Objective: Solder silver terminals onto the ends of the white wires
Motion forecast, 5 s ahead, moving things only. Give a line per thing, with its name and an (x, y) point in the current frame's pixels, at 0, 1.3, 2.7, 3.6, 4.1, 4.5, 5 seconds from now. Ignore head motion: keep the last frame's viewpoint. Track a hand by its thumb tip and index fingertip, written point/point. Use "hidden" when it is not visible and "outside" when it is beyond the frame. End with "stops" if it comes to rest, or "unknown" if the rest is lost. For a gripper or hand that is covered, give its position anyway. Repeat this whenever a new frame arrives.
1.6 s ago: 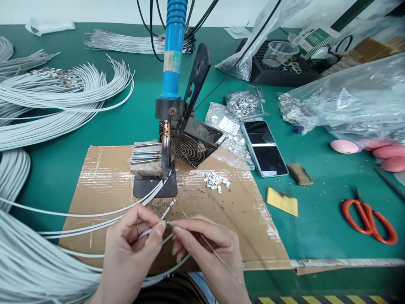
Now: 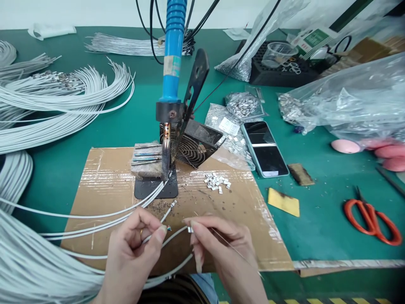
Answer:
white wire: (147, 238) (150, 231) (143, 196) stops
thin solder wire: (229, 245) (219, 254) (201, 215) stops
small silver terminal: (190, 230) (178, 225) (165, 186) stops
left hand: (173, 228)/(159, 237) (172, 225)/(166, 232) (160, 186)/(161, 190) (159, 183)/(160, 188) (159, 184)/(159, 188) stops
right hand: (188, 221)/(185, 222) (199, 220)/(180, 206) (182, 193)/(185, 205) stops

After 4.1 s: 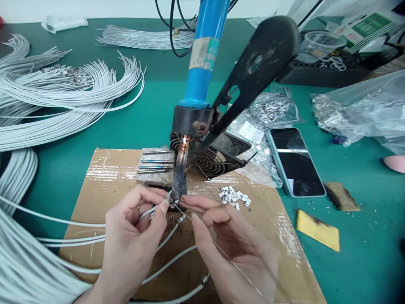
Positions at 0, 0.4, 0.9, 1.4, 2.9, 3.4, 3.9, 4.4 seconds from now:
thin solder wire: (220, 251) (220, 250) (221, 250) (221, 250) (224, 253) (225, 254) (224, 256) (227, 261)
right hand: (194, 213)/(199, 232) (193, 213)/(197, 232) (193, 211)/(197, 231) (192, 212)/(197, 231) (191, 211)/(194, 229) (190, 210)/(194, 228) (190, 212)/(191, 228) (189, 212)/(191, 230)

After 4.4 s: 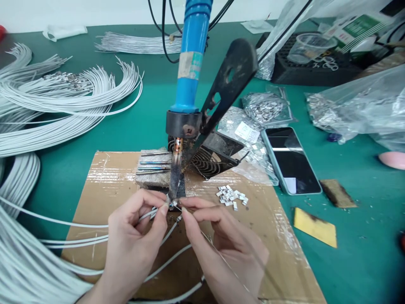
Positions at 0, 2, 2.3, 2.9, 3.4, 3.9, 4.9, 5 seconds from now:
white wire: (146, 215) (179, 264) (179, 264) (179, 264) (179, 264) (179, 264) hidden hidden
white wire: hidden (152, 297) (143, 279) (141, 272) (151, 266) (147, 271) (149, 276) (149, 276)
thin solder wire: (221, 256) (305, 273) (248, 285) (222, 283) (255, 290) (246, 283) (229, 301) (229, 301)
small silver terminal: (174, 203) (201, 249) (201, 249) (201, 249) (201, 249) hidden hidden hidden
left hand: (167, 204)/(168, 211) (180, 300)/outside (172, 257)/(167, 266) (167, 255)/(163, 268) (161, 257)/(167, 274) (173, 256)/(171, 271) (175, 261)/(163, 268) (175, 261)/(163, 267)
right hand: (186, 211)/(188, 228) (241, 225)/(245, 224) (194, 248)/(194, 254) (167, 259)/(169, 258) (201, 243)/(199, 247) (200, 249)/(200, 257) (176, 260)/(168, 259) (177, 263)/(169, 261)

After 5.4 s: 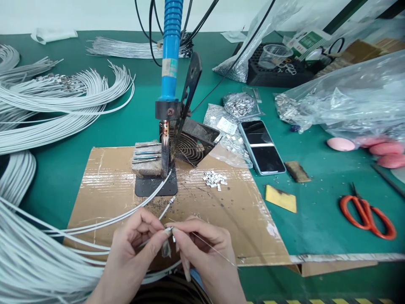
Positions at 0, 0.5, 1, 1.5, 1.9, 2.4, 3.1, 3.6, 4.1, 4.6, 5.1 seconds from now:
white wire: (147, 241) (146, 246) (156, 239) (148, 233) (147, 234) (147, 236) (151, 244) (146, 238) (145, 243) (146, 239) (146, 231)
thin solder wire: (211, 247) (213, 249) (224, 244) (202, 250) (213, 233) (212, 243) (221, 243) (222, 237) (214, 236) (213, 237) (212, 239)
small silver terminal: (174, 239) (174, 242) (182, 241) (178, 231) (175, 223) (172, 225) (176, 231) (182, 222) (174, 223) (172, 222) (175, 215)
left hand: (170, 227)/(160, 234) (169, 233)/(161, 249) (166, 234)/(173, 243) (171, 213)/(164, 227) (174, 213)/(163, 227) (173, 214)/(163, 229) (168, 224)/(166, 235) (174, 218)/(162, 231) (173, 225)/(164, 232) (172, 224)/(166, 229) (169, 214)/(164, 223)
right hand: (171, 227)/(167, 229) (171, 237)/(169, 246) (168, 235)/(178, 241) (171, 224)/(162, 223) (175, 216)/(172, 222) (175, 221)/(169, 225) (172, 226)/(168, 231) (181, 216)/(179, 219) (175, 218)/(171, 217) (175, 217)/(170, 215) (190, 208)/(172, 203)

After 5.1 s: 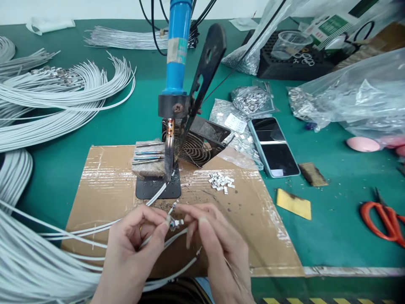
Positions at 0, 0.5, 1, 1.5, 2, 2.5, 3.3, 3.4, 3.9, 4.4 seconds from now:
white wire: (146, 241) (142, 223) (143, 219) (145, 216) (145, 208) stops
thin solder wire: (221, 256) (205, 241) (201, 237) (202, 234) (203, 225) (206, 218) stops
small silver terminal: (178, 223) (170, 204) (168, 199) (168, 199) (168, 190) (168, 187) stops
left hand: (172, 222)/(166, 232) (161, 202)/(160, 213) (166, 201)/(162, 208) (165, 200)/(161, 207) (163, 191)/(163, 198) (163, 184)/(163, 192) (161, 185)/(163, 191) stops
right hand: (196, 217)/(175, 210) (194, 212)/(191, 232) (186, 212)/(188, 230) (186, 209)/(188, 226) (183, 201)/(186, 215) (184, 193)/(187, 206) stops

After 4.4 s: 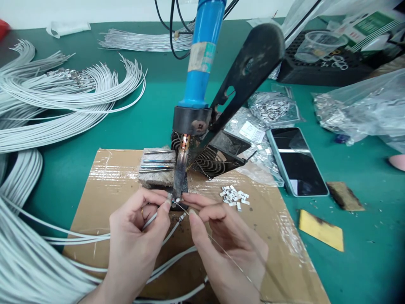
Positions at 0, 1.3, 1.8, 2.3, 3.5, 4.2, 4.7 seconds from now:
right hand: (191, 211)/(195, 228) (190, 209)/(194, 227) (189, 211)/(194, 226) (189, 210)/(193, 226) (188, 211)/(192, 226) (188, 210)/(190, 227) (188, 210)/(188, 224)

